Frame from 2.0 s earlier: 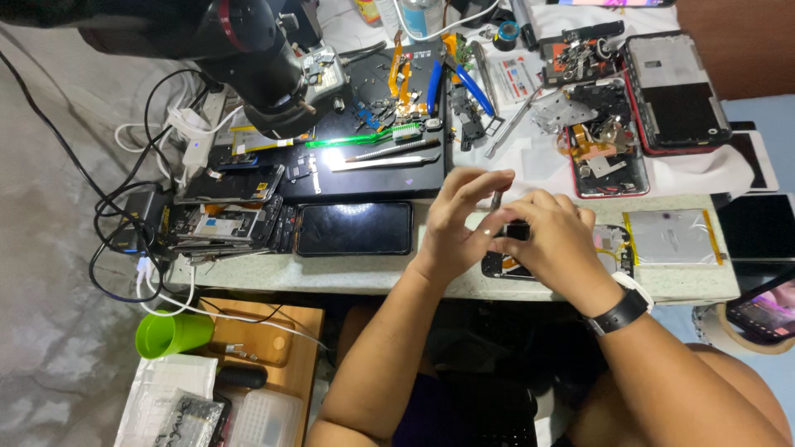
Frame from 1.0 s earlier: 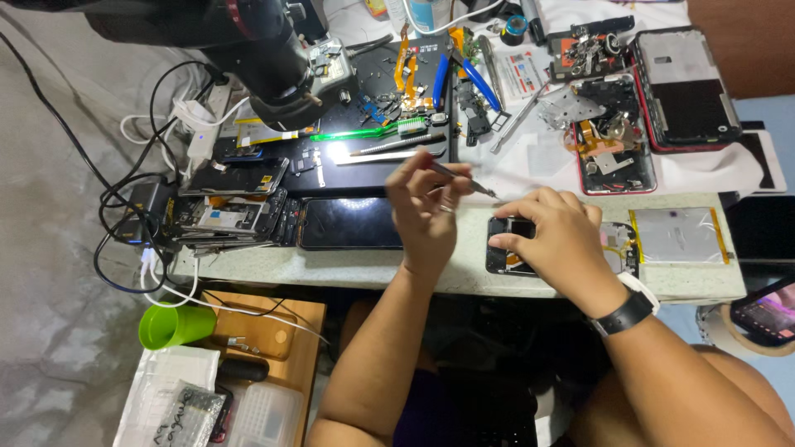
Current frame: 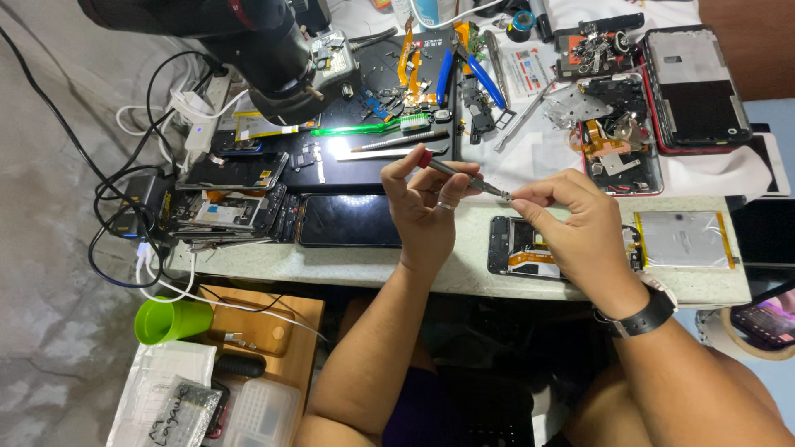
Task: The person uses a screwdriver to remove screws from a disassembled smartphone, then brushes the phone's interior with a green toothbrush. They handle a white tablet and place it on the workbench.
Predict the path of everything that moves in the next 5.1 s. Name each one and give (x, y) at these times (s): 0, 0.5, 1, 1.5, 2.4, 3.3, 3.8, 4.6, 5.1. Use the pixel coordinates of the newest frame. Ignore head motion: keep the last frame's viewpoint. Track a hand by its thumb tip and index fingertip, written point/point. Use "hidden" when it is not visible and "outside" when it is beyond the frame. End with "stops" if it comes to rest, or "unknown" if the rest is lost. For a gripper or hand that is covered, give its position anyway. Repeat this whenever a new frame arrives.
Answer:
precision screwdriver with red cap: (463, 176) (467, 180) (470, 179) (467, 177) (456, 173) (463, 183) (468, 185) stops
left hand: (463, 179)/(425, 150) (468, 183)/(434, 153) (470, 183)/(437, 154) (467, 181)/(432, 154) (448, 173)/(410, 148) (458, 188)/(418, 160) (469, 191)/(429, 164) (489, 198)/(440, 172) (484, 197)/(435, 172)
right hand: (517, 207)/(519, 195) (517, 209)/(518, 199) (518, 206)/(522, 202) (518, 202)/(523, 200) (539, 195)/(553, 183) (537, 193)/(545, 179) (531, 195)/(545, 181) (540, 194)/(555, 185) (544, 191)/(551, 181)

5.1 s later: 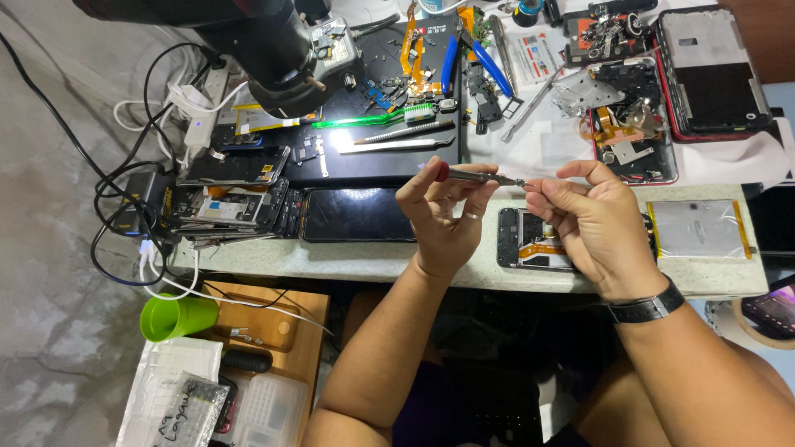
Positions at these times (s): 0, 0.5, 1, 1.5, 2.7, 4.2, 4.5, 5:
precision screwdriver with red cap: (479, 178) (490, 176) (516, 183) (516, 184) (526, 181) (533, 182) stops
left hand: (493, 189)/(442, 164) (500, 187)/(475, 151) (520, 195)/(515, 158) (522, 195)/(519, 157) (530, 188)/(533, 156) (540, 192)/(545, 156) (535, 188)/(544, 154) (537, 195)/(547, 160)
right hand: (554, 182)/(561, 171) (514, 267)/(525, 207) (516, 267)/(527, 208) (516, 268)/(527, 208) (516, 231)/(528, 204) stops

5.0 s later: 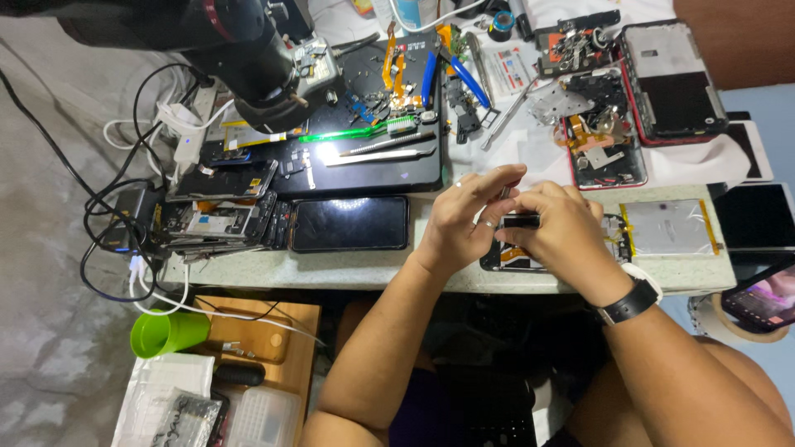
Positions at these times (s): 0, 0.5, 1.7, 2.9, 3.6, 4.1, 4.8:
precision screwdriver with red cap: (507, 190) (505, 187) (462, 178) (452, 174) (466, 185) stops
left hand: (512, 200)/(518, 166) (502, 199)/(514, 167) (473, 185)/(428, 148) (457, 177)/(408, 149) (472, 195)/(425, 179) (476, 198)/(429, 189) (472, 194)/(423, 180)
right hand: (498, 236)/(509, 213) (497, 236)/(505, 212) (505, 208)/(507, 197) (535, 181)/(526, 183) stops

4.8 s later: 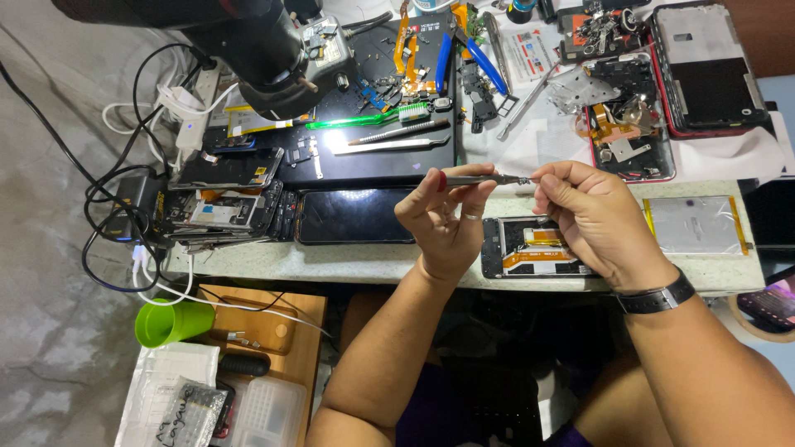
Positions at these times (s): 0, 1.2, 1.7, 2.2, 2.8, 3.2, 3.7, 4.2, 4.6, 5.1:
precision screwdriver with red cap: (482, 180) (481, 170) (446, 196) (462, 224) (482, 231) (484, 229) (494, 236) (499, 231) (491, 228) (499, 233)
left hand: (487, 188)/(437, 173) (496, 186)/(442, 164) (456, 209)/(410, 174) (471, 232)/(454, 196) (489, 241)/(486, 206) (488, 224)/(493, 192) (507, 237)/(501, 214) (500, 228)/(506, 213) (488, 218)/(494, 198) (507, 241)/(501, 213)
right hand: (549, 177)/(537, 178) (554, 174)/(538, 172) (509, 257)/(520, 211) (494, 276)/(498, 221) (496, 275)/(498, 226) (497, 276)/(496, 232) (494, 270)/(500, 241) (494, 270)/(499, 242) (494, 272)/(499, 246) (495, 271)/(500, 238)

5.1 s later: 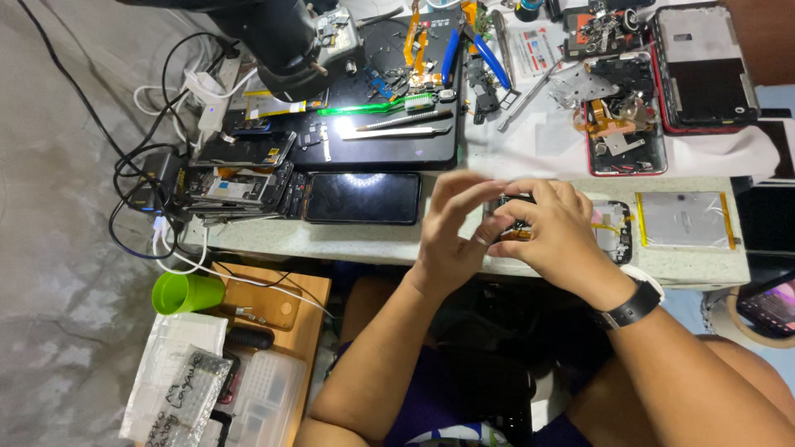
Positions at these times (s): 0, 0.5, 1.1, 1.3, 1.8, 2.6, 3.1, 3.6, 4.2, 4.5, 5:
precision screwdriver with red cap: (489, 207) (493, 211) (495, 209) (446, 176) (469, 174) (473, 180) (471, 179) (472, 182) (476, 185) (480, 186) (483, 190)
left hand: (498, 217)/(491, 188) (488, 210)/(499, 190) (484, 213)/(504, 190) (445, 183)/(410, 156) (454, 172)/(420, 159) (464, 175)/(428, 165) (455, 176)/(423, 164) (458, 179)/(421, 167) (466, 189)/(428, 176) (471, 191)/(435, 179) (484, 194)/(451, 186)
right hand: (491, 252)/(498, 221) (491, 253)/(498, 227) (492, 253)/(498, 229) (492, 248)/(495, 210) (529, 195)/(535, 169) (525, 199)/(528, 187) (538, 187)/(539, 182) (532, 194)/(532, 190) (533, 194)/(540, 187) (530, 199)/(538, 189) (529, 200)/(533, 188)

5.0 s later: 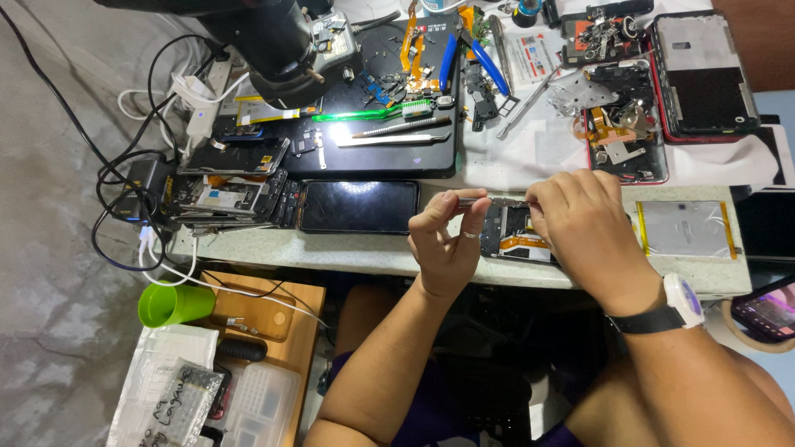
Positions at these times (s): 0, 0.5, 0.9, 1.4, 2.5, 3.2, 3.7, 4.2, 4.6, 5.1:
precision screwdriver with red cap: (486, 201) (490, 202) (489, 202) (483, 198) (498, 201) (488, 197) (489, 197) (457, 202) (483, 221) (489, 224)
left hand: (486, 205)/(453, 197) (481, 203)/(448, 195) (481, 205)/(448, 194) (474, 203)/(442, 192) (492, 208)/(463, 191) (494, 207)/(455, 184) (491, 208)/(450, 186) (472, 215)/(444, 178) (491, 235)/(485, 198) (498, 238)/(492, 204)
right hand: (531, 211)/(534, 198) (532, 209)/(538, 197) (530, 211)/(537, 199) (535, 207)/(538, 198) (537, 208)/(534, 202) (537, 208)/(535, 203) (533, 208)/(536, 201) (514, 241)/(517, 221) (502, 262)/(498, 224) (502, 263)/(500, 224)

